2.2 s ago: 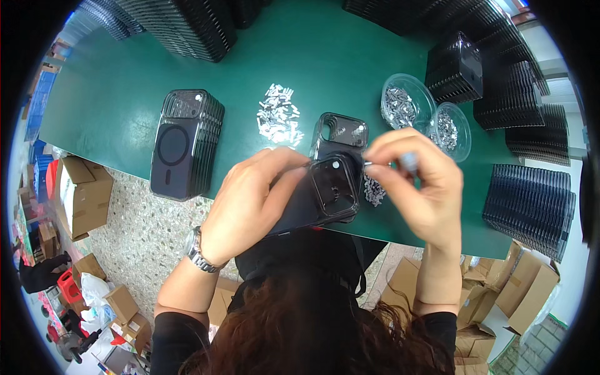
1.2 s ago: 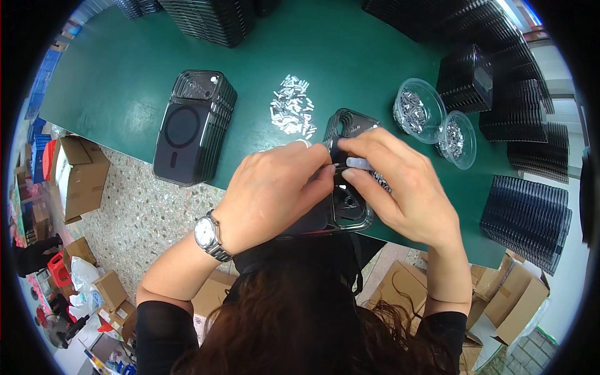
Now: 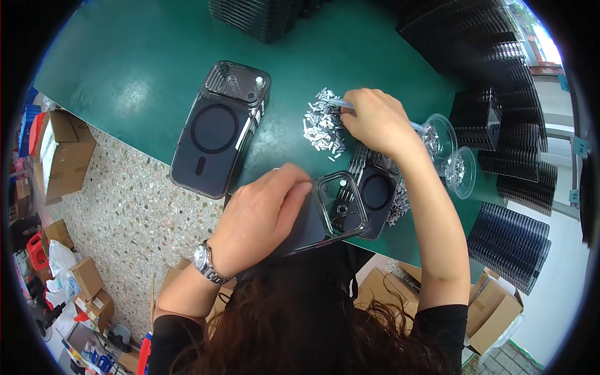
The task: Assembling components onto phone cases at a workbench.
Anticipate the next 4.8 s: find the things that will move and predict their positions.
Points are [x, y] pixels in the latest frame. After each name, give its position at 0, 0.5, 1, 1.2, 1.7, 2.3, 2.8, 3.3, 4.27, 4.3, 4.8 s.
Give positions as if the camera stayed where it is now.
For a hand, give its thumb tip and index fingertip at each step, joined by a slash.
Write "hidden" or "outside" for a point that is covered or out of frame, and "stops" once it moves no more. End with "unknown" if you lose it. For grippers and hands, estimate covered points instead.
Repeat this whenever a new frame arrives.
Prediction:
dark translucent phone case: [307, 217] [314, 213] [335, 226] [335, 229] [348, 221] [263, 127] [216, 125] stops
dark translucent phone case: [374, 192] [374, 192] [374, 192] [374, 192] [374, 192] [374, 192] [374, 192] [374, 192] [359, 230] [358, 229] [354, 238]
pale blue pen tool: [377, 115] [365, 154] [400, 179] [401, 185] [416, 197] [463, 176] [431, 211] [421, 217] [446, 218] [446, 219] [411, 211]
left hand: [303, 188]/[300, 183] [312, 175]/[311, 172] [329, 189]/[331, 179] [336, 191]/[329, 186] [343, 186]/[337, 181] [276, 166]/[244, 84] [236, 143]/[204, 65] [375, 196]/[406, 143] [360, 198]/[358, 191] [362, 198]/[357, 194] [360, 204]/[356, 200]
right hand: [344, 113]/[350, 109] [357, 166]/[354, 149] [366, 192]/[367, 182] [368, 196]/[366, 183] [370, 195]/[378, 180] [459, 180]/[465, 158] [425, 205]/[429, 195] [409, 201]/[409, 200] [426, 212]/[430, 205] [424, 213]/[427, 207] [391, 211]/[389, 201]

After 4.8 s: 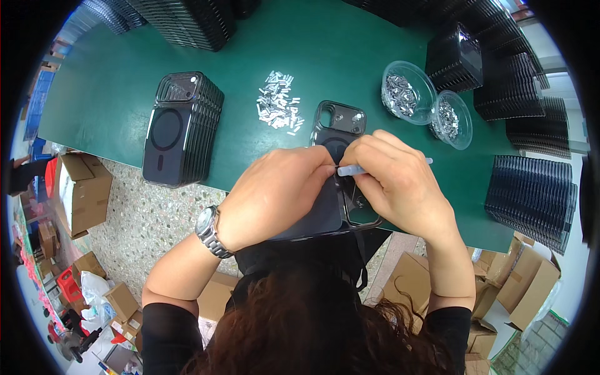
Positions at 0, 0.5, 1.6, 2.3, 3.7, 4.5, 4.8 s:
dark translucent phone case: [319, 206] [319, 209] [304, 206] [276, 209] [299, 199] [292, 173] [296, 169]
pale blue pen tool: [382, 166] [369, 163] [368, 159] [348, 86] [349, 142] [378, 147] [399, 141]
left hand: [322, 170]/[321, 168] [326, 172]/[320, 171] [295, 177]/[289, 175] [272, 178]/[266, 178] [295, 161]/[287, 157] [284, 171]/[291, 139] [280, 197]/[284, 145]
right hand: [361, 171]/[349, 158] [355, 173]/[349, 156] [326, 177]/[316, 151] [319, 94]/[320, 87] [322, 159]/[317, 148] [329, 158]/[327, 129] [345, 145]/[349, 113]

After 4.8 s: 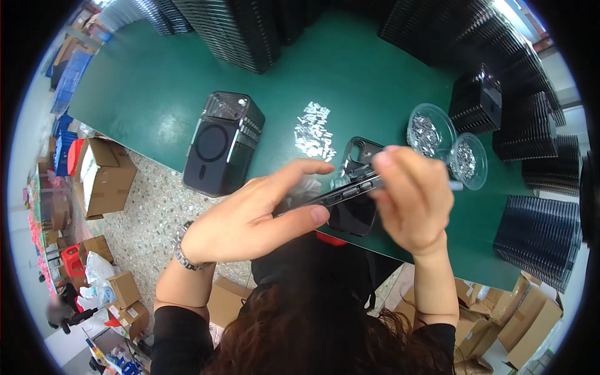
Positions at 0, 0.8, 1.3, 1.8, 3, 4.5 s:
dark translucent phone case: [328, 197] [212, 139] stops
dark translucent phone case: [356, 186] [356, 186] [356, 186] [320, 158] [341, 226] [342, 227]
pale blue pen tool: [417, 184] [438, 214] [436, 222] [438, 219] [404, 192] [412, 211]
left hand: [312, 219]/[319, 175] [225, 176]/[195, 117] [378, 208]/[393, 144] [331, 162]/[323, 93] [344, 191]/[342, 189] [347, 197]/[334, 195]
right hand: [372, 182]/[379, 157] [432, 203]/[436, 194] [421, 208]/[422, 199] [421, 210]/[425, 208] [382, 198]/[376, 188] [377, 208]/[369, 176]

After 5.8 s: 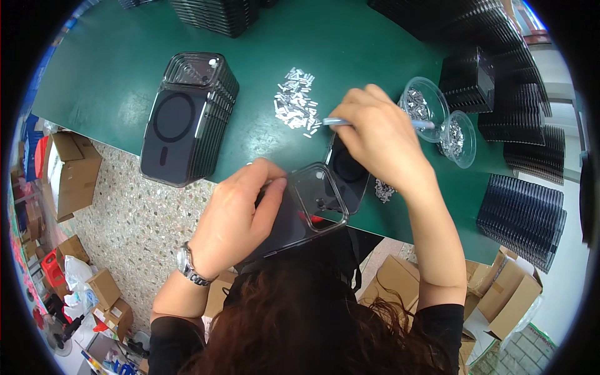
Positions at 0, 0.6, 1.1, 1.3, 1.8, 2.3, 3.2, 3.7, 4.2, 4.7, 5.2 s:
dark translucent phone case: [286, 216] [272, 212] [276, 211] [281, 216] [294, 215] [303, 213] [324, 203] [329, 208] [331, 207] [335, 200] [333, 200]
pale blue pen tool: [378, 123] [356, 119] [351, 117] [342, 149] [339, 154] [365, 160] [393, 176] [402, 183] [405, 178] [405, 176] [399, 176]
left hand: [279, 185]/[275, 179] [268, 184]/[268, 180] [269, 179]/[269, 174] [287, 175]/[284, 171] [297, 170]/[294, 169] [303, 175]/[301, 169] [317, 170]/[314, 167] [324, 178]/[329, 163] [324, 174]/[328, 165] [324, 163]/[323, 158] [324, 164]/[326, 157]
right hand: [340, 123]/[338, 113] [333, 133]/[331, 127] [327, 132]/[326, 125] [321, 168]/[318, 160] [325, 166]/[325, 154] [336, 173]/[335, 166] [344, 175]/[340, 155] [353, 177]/[346, 142] [356, 176]/[350, 149] [356, 172]/[349, 146] [355, 170]/[356, 153]

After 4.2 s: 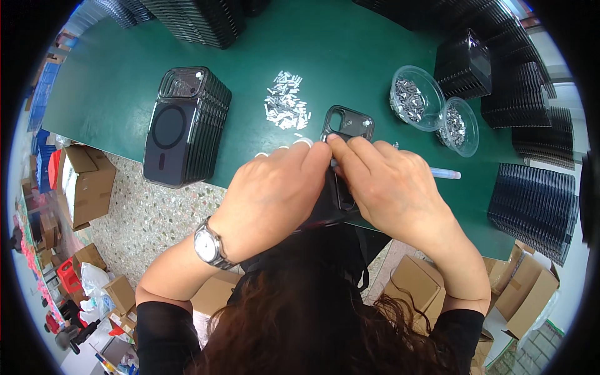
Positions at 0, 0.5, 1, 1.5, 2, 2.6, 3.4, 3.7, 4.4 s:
dark translucent phone case: [322, 202] [323, 194] [323, 195] [324, 182] [315, 169] [169, 125] [167, 120] stops
dark translucent phone case: [345, 131] [345, 131] [345, 131] [345, 131] [345, 131] [345, 131] [345, 131] [297, 137] [295, 176]
pale blue pen tool: [397, 169] [396, 166] [392, 167] [387, 158] [415, 155] [420, 165] [421, 192] [420, 190] [432, 183]
left hand: [314, 170]/[317, 160] [311, 158]/[309, 153] [314, 159]/[314, 153] [305, 153]/[314, 142] [304, 194]/[299, 151] [195, 145]/[150, 101] [348, 168]/[354, 102] [266, 122]/[262, 83] [282, 144]/[289, 122]
right hand: [347, 170]/[338, 143] [346, 165]/[335, 139] [345, 164]/[344, 147] [342, 154]/[334, 133] [349, 156]/[371, 121] [414, 160]/[419, 144] [403, 173]/[404, 172] [401, 175]/[405, 174] [422, 176]/[423, 172]

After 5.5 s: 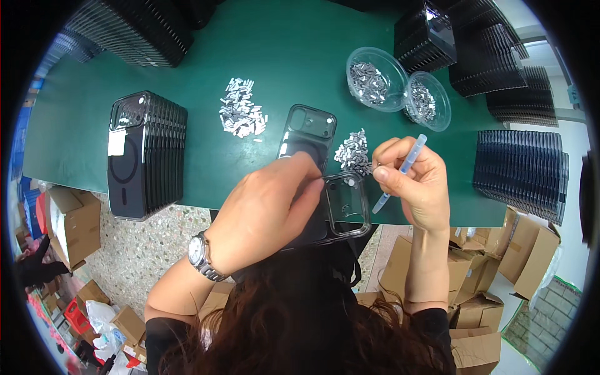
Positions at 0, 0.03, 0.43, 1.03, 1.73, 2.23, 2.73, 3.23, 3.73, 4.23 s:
dark translucent phone case: [309, 216] [309, 216] [311, 219] [306, 229] [294, 227] [300, 227] [294, 224] [279, 231] [280, 230] [280, 235]
pale blue pen tool: [400, 172] [400, 172] [366, 173] [370, 188] [385, 183] [375, 184] [355, 174] [318, 168] [312, 171] [368, 181]
left hand: [312, 184]/[308, 176] [313, 184]/[309, 176] [316, 183]/[315, 177] [314, 191]/[318, 184] [307, 196]/[305, 185] [294, 193]/[296, 185] [275, 190]/[279, 178] [281, 187]/[281, 183] [289, 186]/[289, 176] [284, 197]/[281, 192]
right hand: [376, 172]/[380, 158] [374, 173]/[378, 158] [344, 184]/[342, 175] [345, 198]/[343, 191] [339, 197]/[340, 178] [327, 192]/[324, 177] [309, 187]/[314, 182] [314, 177]/[310, 164] [313, 177]/[314, 171] [330, 204]/[312, 172]

